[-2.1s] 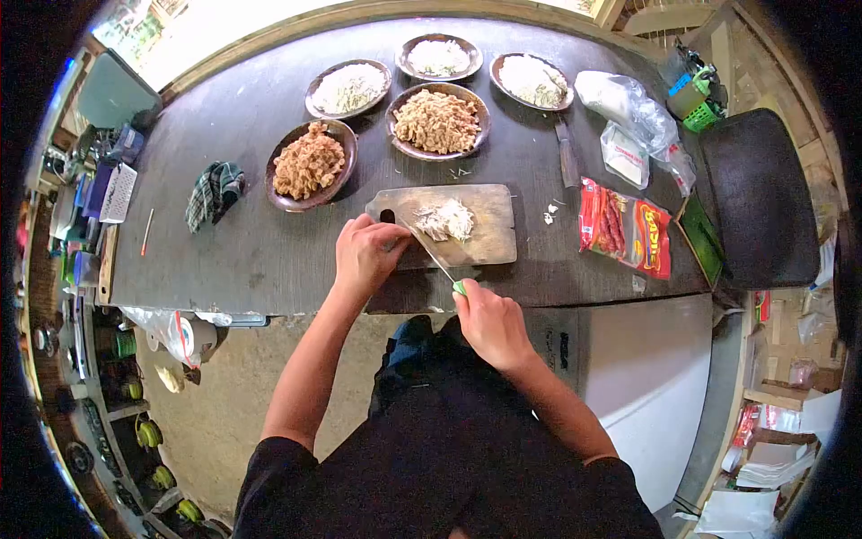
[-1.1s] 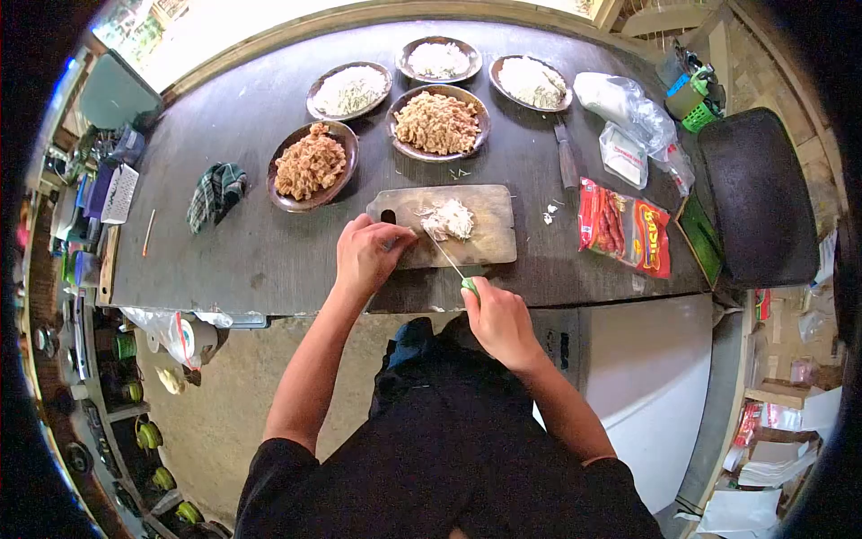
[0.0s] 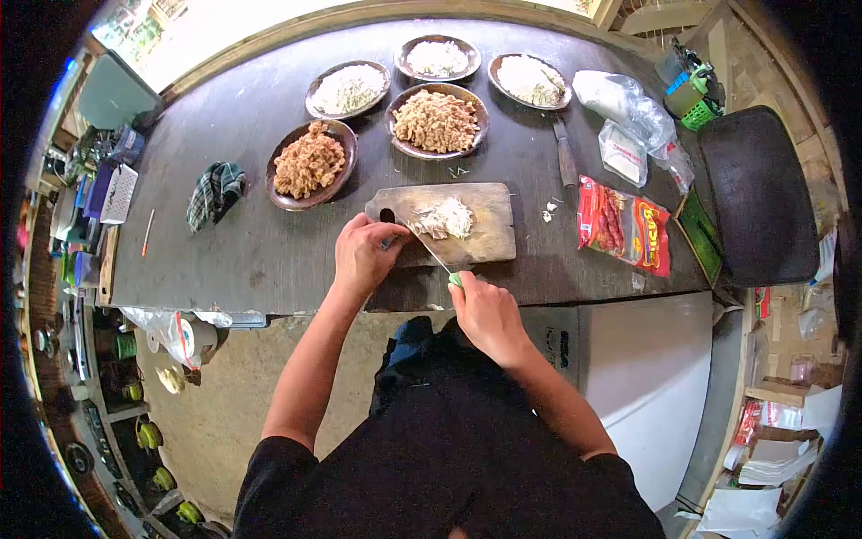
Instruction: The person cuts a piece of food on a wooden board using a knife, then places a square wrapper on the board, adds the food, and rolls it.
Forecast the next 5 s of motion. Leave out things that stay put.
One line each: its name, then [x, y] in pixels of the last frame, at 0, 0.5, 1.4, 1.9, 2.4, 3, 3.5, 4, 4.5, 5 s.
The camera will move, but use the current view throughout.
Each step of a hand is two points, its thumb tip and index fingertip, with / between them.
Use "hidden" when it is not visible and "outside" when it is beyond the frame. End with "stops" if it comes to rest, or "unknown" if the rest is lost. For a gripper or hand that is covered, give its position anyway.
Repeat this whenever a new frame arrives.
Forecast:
right hand: [452, 286]/[464, 287] [455, 297]/[464, 295] [467, 301]/[471, 290] [460, 291]/[469, 286] [463, 296]/[467, 289] [459, 294]/[468, 292] [461, 297]/[468, 292] [464, 298]/[473, 296] [465, 291]/[475, 289] [458, 289]/[468, 286]

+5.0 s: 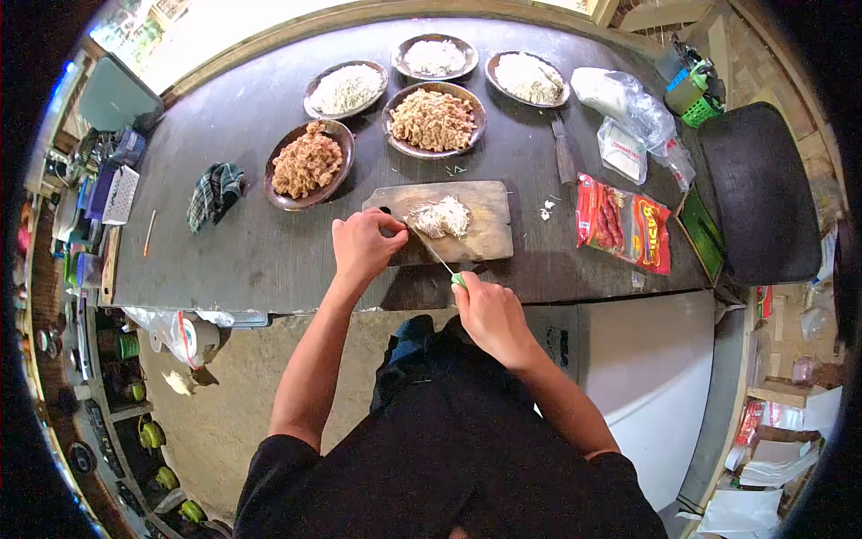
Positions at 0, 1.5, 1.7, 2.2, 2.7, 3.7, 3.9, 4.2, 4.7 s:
green-handled knife: [447, 267] [447, 274] [444, 270] [445, 271] [456, 266] [457, 261] [475, 260] [495, 264] [539, 207]
left hand: [403, 233]/[395, 231] [404, 235]/[395, 235] [404, 235]/[395, 234] [402, 235]/[394, 234] [405, 232]/[400, 230] [426, 208]/[420, 195] [451, 204]/[447, 192] [455, 200]/[457, 182] [464, 205]/[470, 194]
right hand: [454, 287]/[464, 285] [457, 294]/[465, 291] [451, 291]/[463, 290] [452, 291]/[462, 291] [465, 287]/[475, 286] [463, 283]/[470, 283] [480, 280]/[485, 283] [499, 281]/[503, 273] [540, 246]/[553, 227]

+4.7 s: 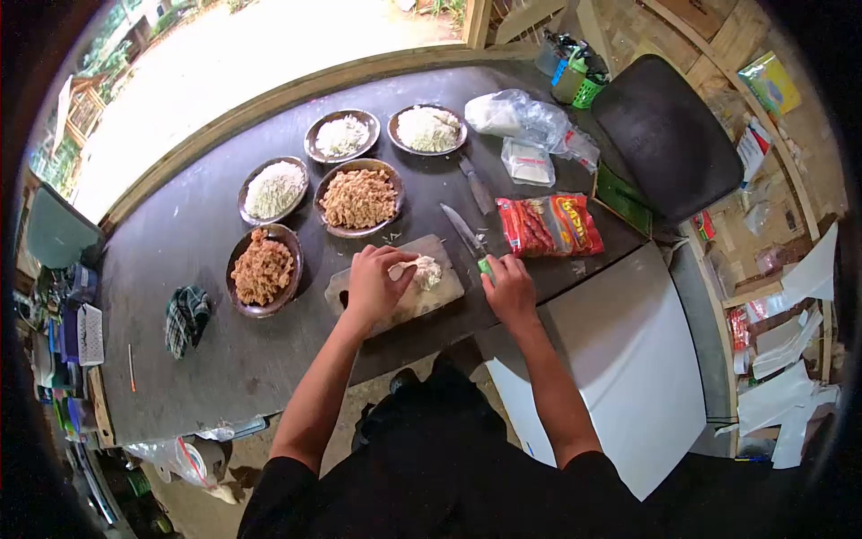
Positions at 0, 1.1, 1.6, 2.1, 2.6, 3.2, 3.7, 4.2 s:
green-handled knife: [471, 243] [481, 259] stops
square white wrapper sheet: hidden [527, 172] [532, 166] [542, 151] [407, 267] [381, 314] stops
left hand: [410, 267]/[412, 256] [519, 179]/[518, 175] [526, 161]/[524, 158] [530, 135]/[530, 131] [382, 237]/[376, 237] [360, 301]/[359, 292] [357, 301]/[360, 298] [364, 292]/[358, 290]
right hand: [484, 275]/[489, 256] [538, 177]/[537, 174] [541, 168]/[538, 161] [553, 146]/[551, 141] [416, 249]/[408, 242] [381, 289]/[380, 285] [386, 292]/[384, 288] [389, 285]/[388, 285]

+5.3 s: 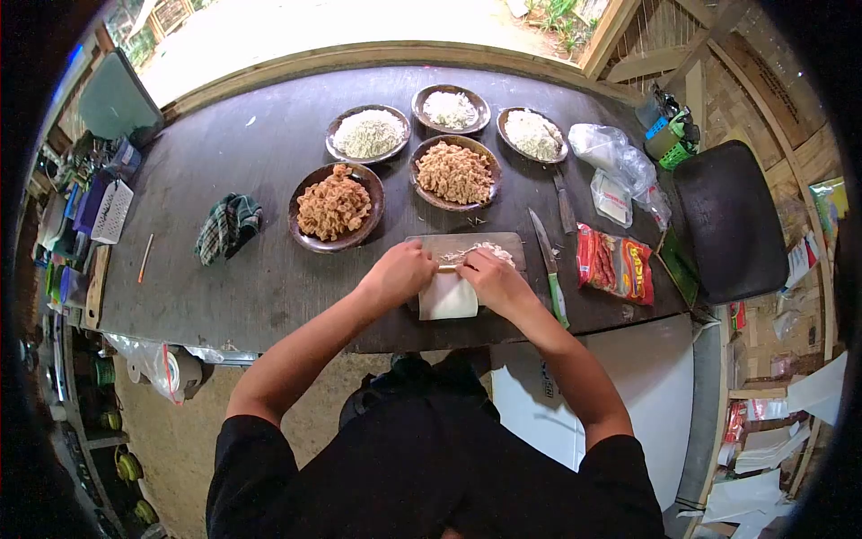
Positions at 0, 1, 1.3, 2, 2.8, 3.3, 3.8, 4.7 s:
left hand: [421, 276]/[419, 275] [427, 285]/[424, 283] [436, 271]/[429, 271] [433, 283]/[430, 280] [430, 296]/[432, 288] [438, 273]/[434, 270] [436, 282]/[434, 282] [440, 281]/[435, 279]

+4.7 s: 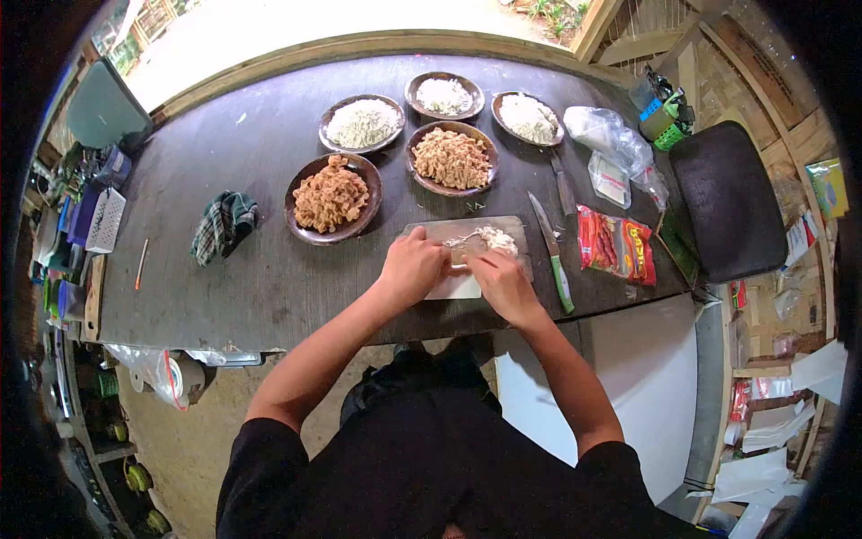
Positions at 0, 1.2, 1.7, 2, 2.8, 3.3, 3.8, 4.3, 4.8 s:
green-handled knife: [554, 253] [554, 253] [554, 253] [554, 253] [554, 253] [554, 253] [554, 253] [556, 247] [523, 291]
square white wrapper sheet: [457, 280] [461, 285] [463, 274] [465, 270] [470, 273] [474, 277] [478, 279] [490, 274] [452, 260]
left hand: [442, 268]/[437, 265] [448, 282]/[438, 281] [452, 269]/[444, 265] [452, 270]/[441, 266] [461, 276]/[453, 272] [463, 284]/[458, 283] [480, 284]/[469, 281] [492, 278]/[483, 277] [454, 263]/[445, 261]
right hand: [477, 275]/[470, 264] [481, 289]/[474, 279] [479, 276]/[474, 269] [481, 280]/[473, 270] [482, 276]/[477, 272] [480, 281]/[482, 268] [515, 278]/[519, 269] [554, 278]/[557, 256] [525, 314]/[528, 280]

